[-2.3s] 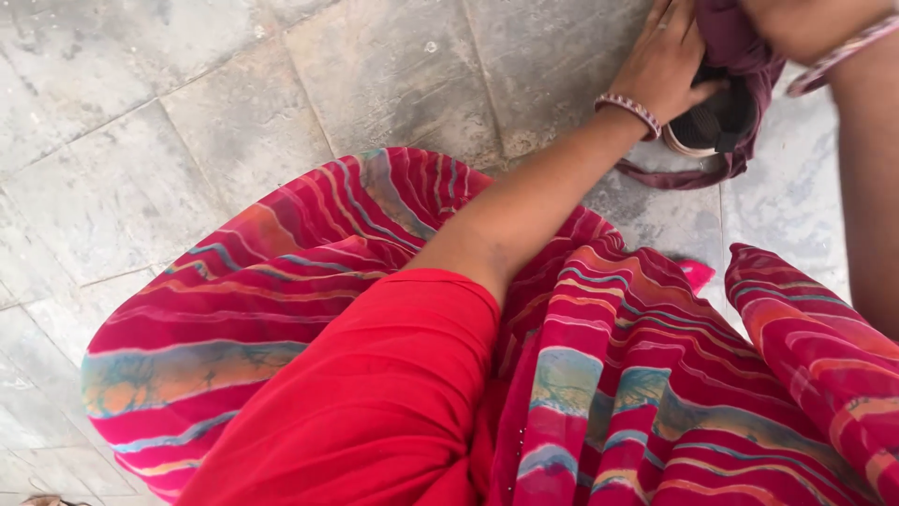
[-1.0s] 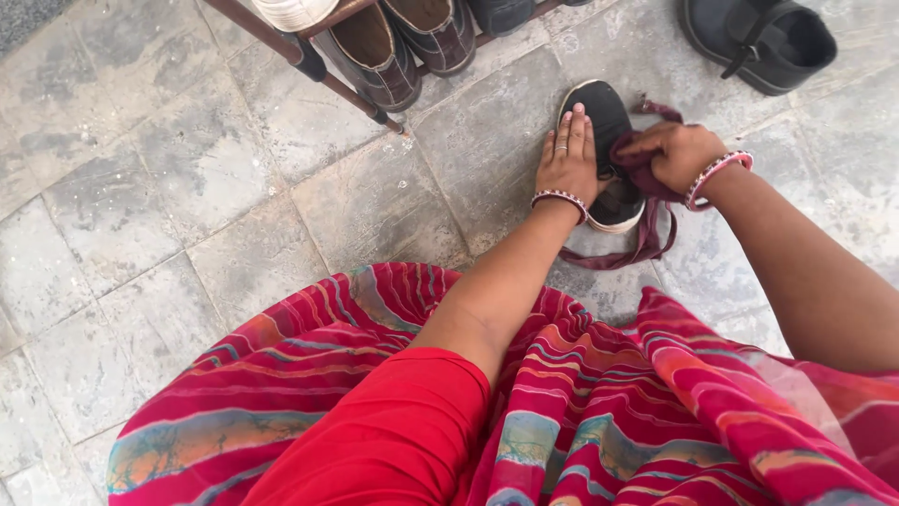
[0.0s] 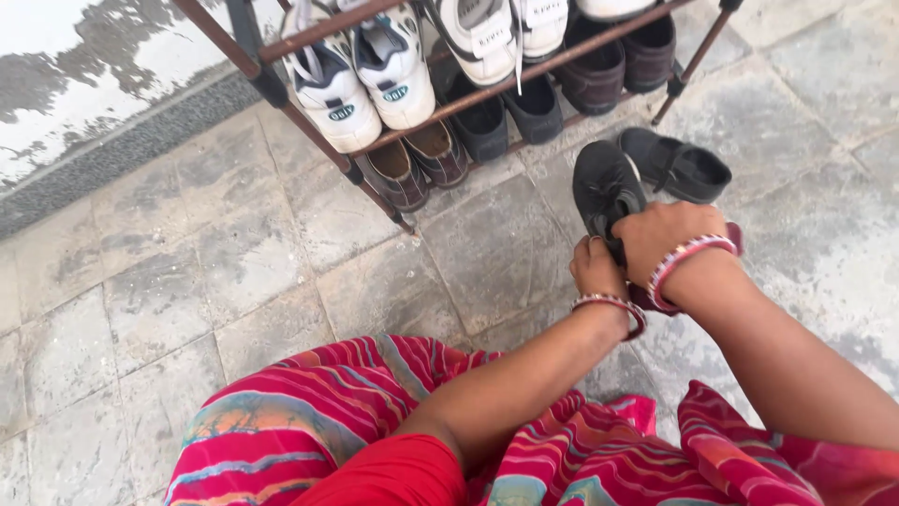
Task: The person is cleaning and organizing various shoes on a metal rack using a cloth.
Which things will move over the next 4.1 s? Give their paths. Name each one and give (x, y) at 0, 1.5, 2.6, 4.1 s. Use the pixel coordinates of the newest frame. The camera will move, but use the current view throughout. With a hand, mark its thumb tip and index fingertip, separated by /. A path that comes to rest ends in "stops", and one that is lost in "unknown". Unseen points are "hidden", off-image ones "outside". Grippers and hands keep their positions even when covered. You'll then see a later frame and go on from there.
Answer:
maroon cloth: (688, 267) outside (761, 12) hidden
black sneaker with cream sole: (607, 194) outside outside outside
left hand: (592, 240)/(589, 236) outside (796, 75)/(768, 29) unknown
right hand: (628, 255)/(623, 244) outside outside unknown

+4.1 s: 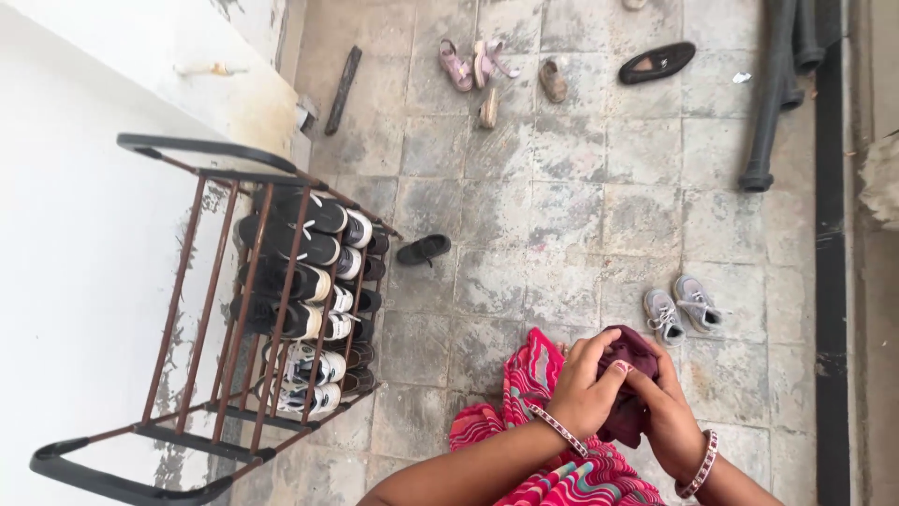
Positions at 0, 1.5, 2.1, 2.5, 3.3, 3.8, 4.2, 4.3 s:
maroon cloth: (628, 377) (691, 62) (596, 50) (596, 35) (598, 59) (606, 31) (660, 31) (675, 22)
dark suede loafer with logo: (656, 63) (656, 63) (656, 63) (656, 63) (659, 66) (600, 60) (627, 39) (635, 19)
left hand: (622, 366)/(616, 333) (692, 67)/(690, 29) (594, 55)/(584, 36) (587, 43)/(578, 29) (590, 66)/(586, 52) (596, 37)/(595, 17) (655, 6)/outside outside
right hand: (634, 370)/(635, 338) (701, 41)/(699, 32) (598, 38)/(591, 39) (608, 21)/(607, 25) (607, 61)/(612, 72) (616, 25)/(612, 33) (637, 34)/(631, 37) (656, 15)/(652, 11)

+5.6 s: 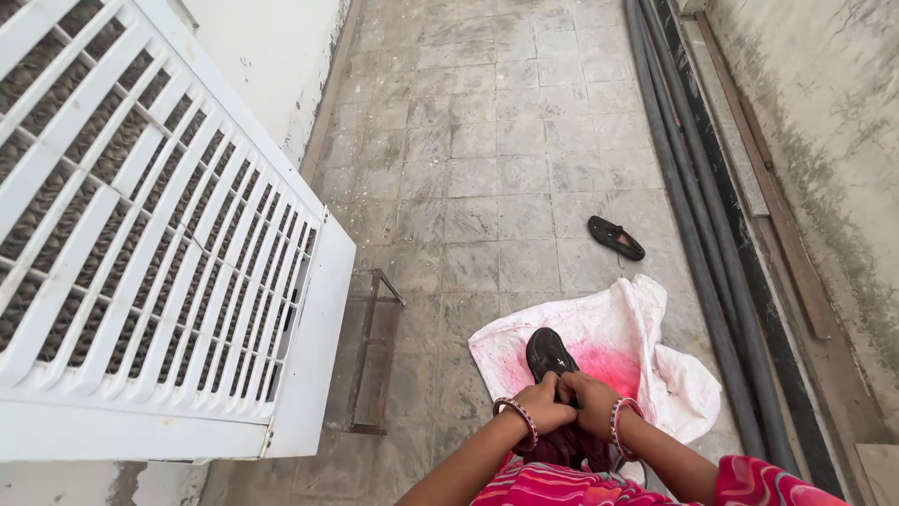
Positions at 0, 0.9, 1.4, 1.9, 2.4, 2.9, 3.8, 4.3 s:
maroon cloth: (565, 447) (484, 475) (500, 435) (486, 406) (471, 406) (474, 415) (539, 479) outside
dark suede loafer with logo: (551, 363) (483, 353) (484, 348) (482, 329) (468, 330) (482, 332) (562, 353) (480, 386)
dark suede loafer with logo: (615, 238) (615, 238) (615, 238) (615, 238) (541, 382) (538, 370) (510, 406) (423, 434)
left hand: (571, 415)/(555, 391) (500, 442)/(493, 419) (500, 420)/(492, 408) (483, 397)/(480, 393) (468, 399)/(466, 397) (481, 410)/(482, 407) (540, 451)/(545, 445) (464, 484)/(474, 478)
right hand: (571, 414)/(569, 401) (500, 425)/(501, 415) (515, 406)/(512, 388) (566, 414)/(554, 387) (541, 424)/(539, 416) (541, 397)/(538, 391) (509, 391)/(507, 393) (432, 439)/(434, 438)

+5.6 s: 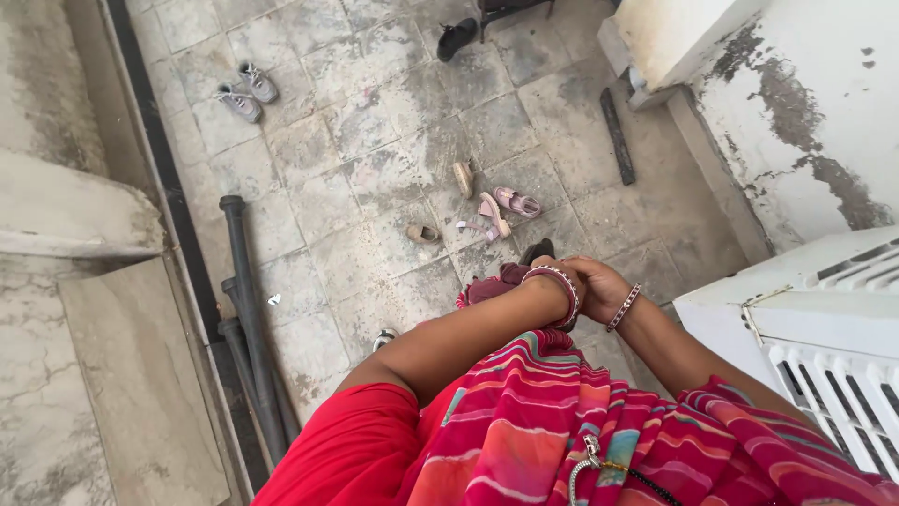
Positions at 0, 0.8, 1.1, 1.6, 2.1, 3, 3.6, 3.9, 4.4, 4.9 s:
maroon cloth: (494, 290) (365, 129) (352, 69) outside outside hidden hidden outside outside outside
left hand: (565, 306)/(569, 293) (436, 146)/(452, 141) (421, 96)/(433, 93) outside outside outside outside outside outside (386, 3)/(401, 4)
right hand: (560, 258)/(548, 263) (441, 114)/(445, 111) (419, 64)/(421, 64) outside outside outside outside outside outside outside

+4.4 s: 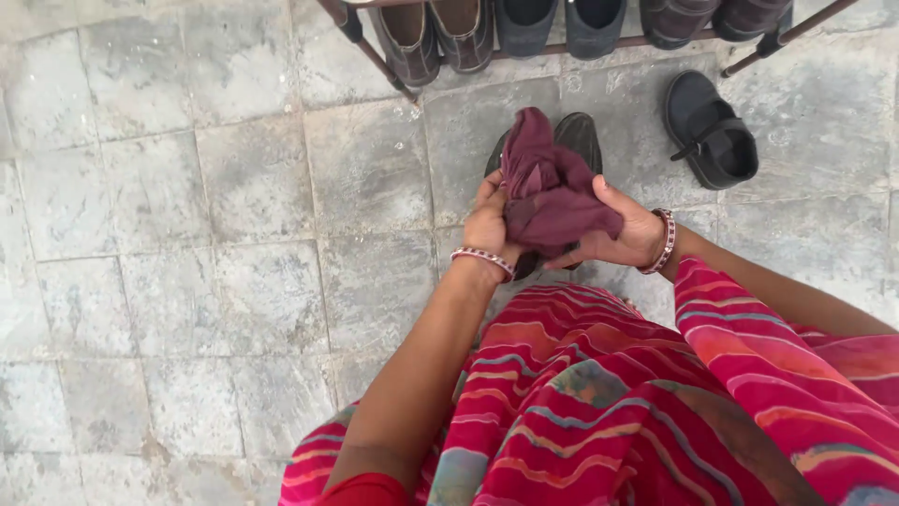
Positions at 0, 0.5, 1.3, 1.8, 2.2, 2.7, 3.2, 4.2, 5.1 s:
maroon cloth: (551, 190) (699, 120) (605, 201) (585, 193) (559, 153) (565, 236) (531, 188) (628, 177) (628, 177)
dark suede loafer with logo: (579, 148) (572, 190) (601, 179) (605, 177) (605, 222) stops
dark suede loafer with logo: (501, 157) (501, 157) (501, 157) (501, 157) (541, 193) (544, 182) (537, 181) (512, 192) (512, 192)
left hand: (509, 188)/(515, 168) (576, 259)/(577, 228) (554, 272)/(579, 230) (552, 264)/(576, 229) (548, 266)/(554, 243) (545, 263)/(552, 250) (532, 263)/(548, 242) outside (552, 52)/(572, 10)
right hand: (577, 187)/(537, 189) (684, 126)/(687, 116) (627, 206)/(602, 182) (610, 221)/(576, 198) (569, 161)/(540, 117) (583, 234)/(550, 222) (567, 198)/(544, 177) outside outside

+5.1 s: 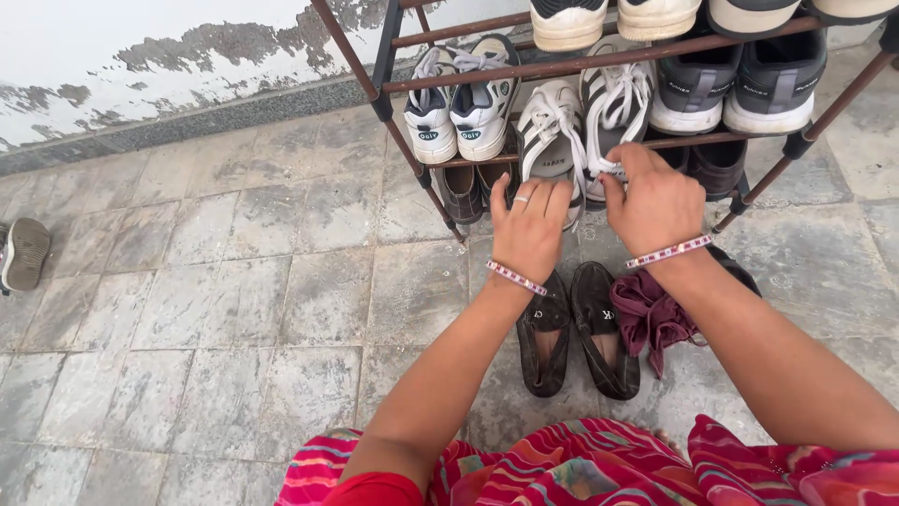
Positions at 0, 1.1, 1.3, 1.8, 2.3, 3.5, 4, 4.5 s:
dark suede loafer with logo: (604, 330) (604, 330) (604, 330) (604, 330) (604, 330) (604, 330) (591, 341) (564, 296)
dark suede loafer with logo: (544, 335) (544, 335) (544, 335) (544, 335) (544, 335) (545, 307) (543, 335) (535, 288)
white sneaker with black stripes: (551, 143) (369, 176) (379, 110) (381, 43) (380, 43) hidden hidden (417, 75)
white sneaker with black stripes: (615, 112) (454, 118) (450, 70) (447, 28) (447, 30) hidden hidden (474, 76)
left hand: (555, 211)/(566, 187) (426, 281)/(423, 274) (419, 194)/(416, 184) (396, 101)/(404, 83) (408, 99)/(393, 57) (571, 371)/(560, 355) (554, 389)/(562, 353) (534, 333)/(542, 307)
right hand: (605, 177)/(619, 159) (499, 217)/(496, 200) (477, 137)/(478, 124) (470, 86)/(457, 74) (467, 98)/(456, 58) (618, 350)/(614, 343) (607, 405)/(582, 379) (580, 358)/(566, 324)

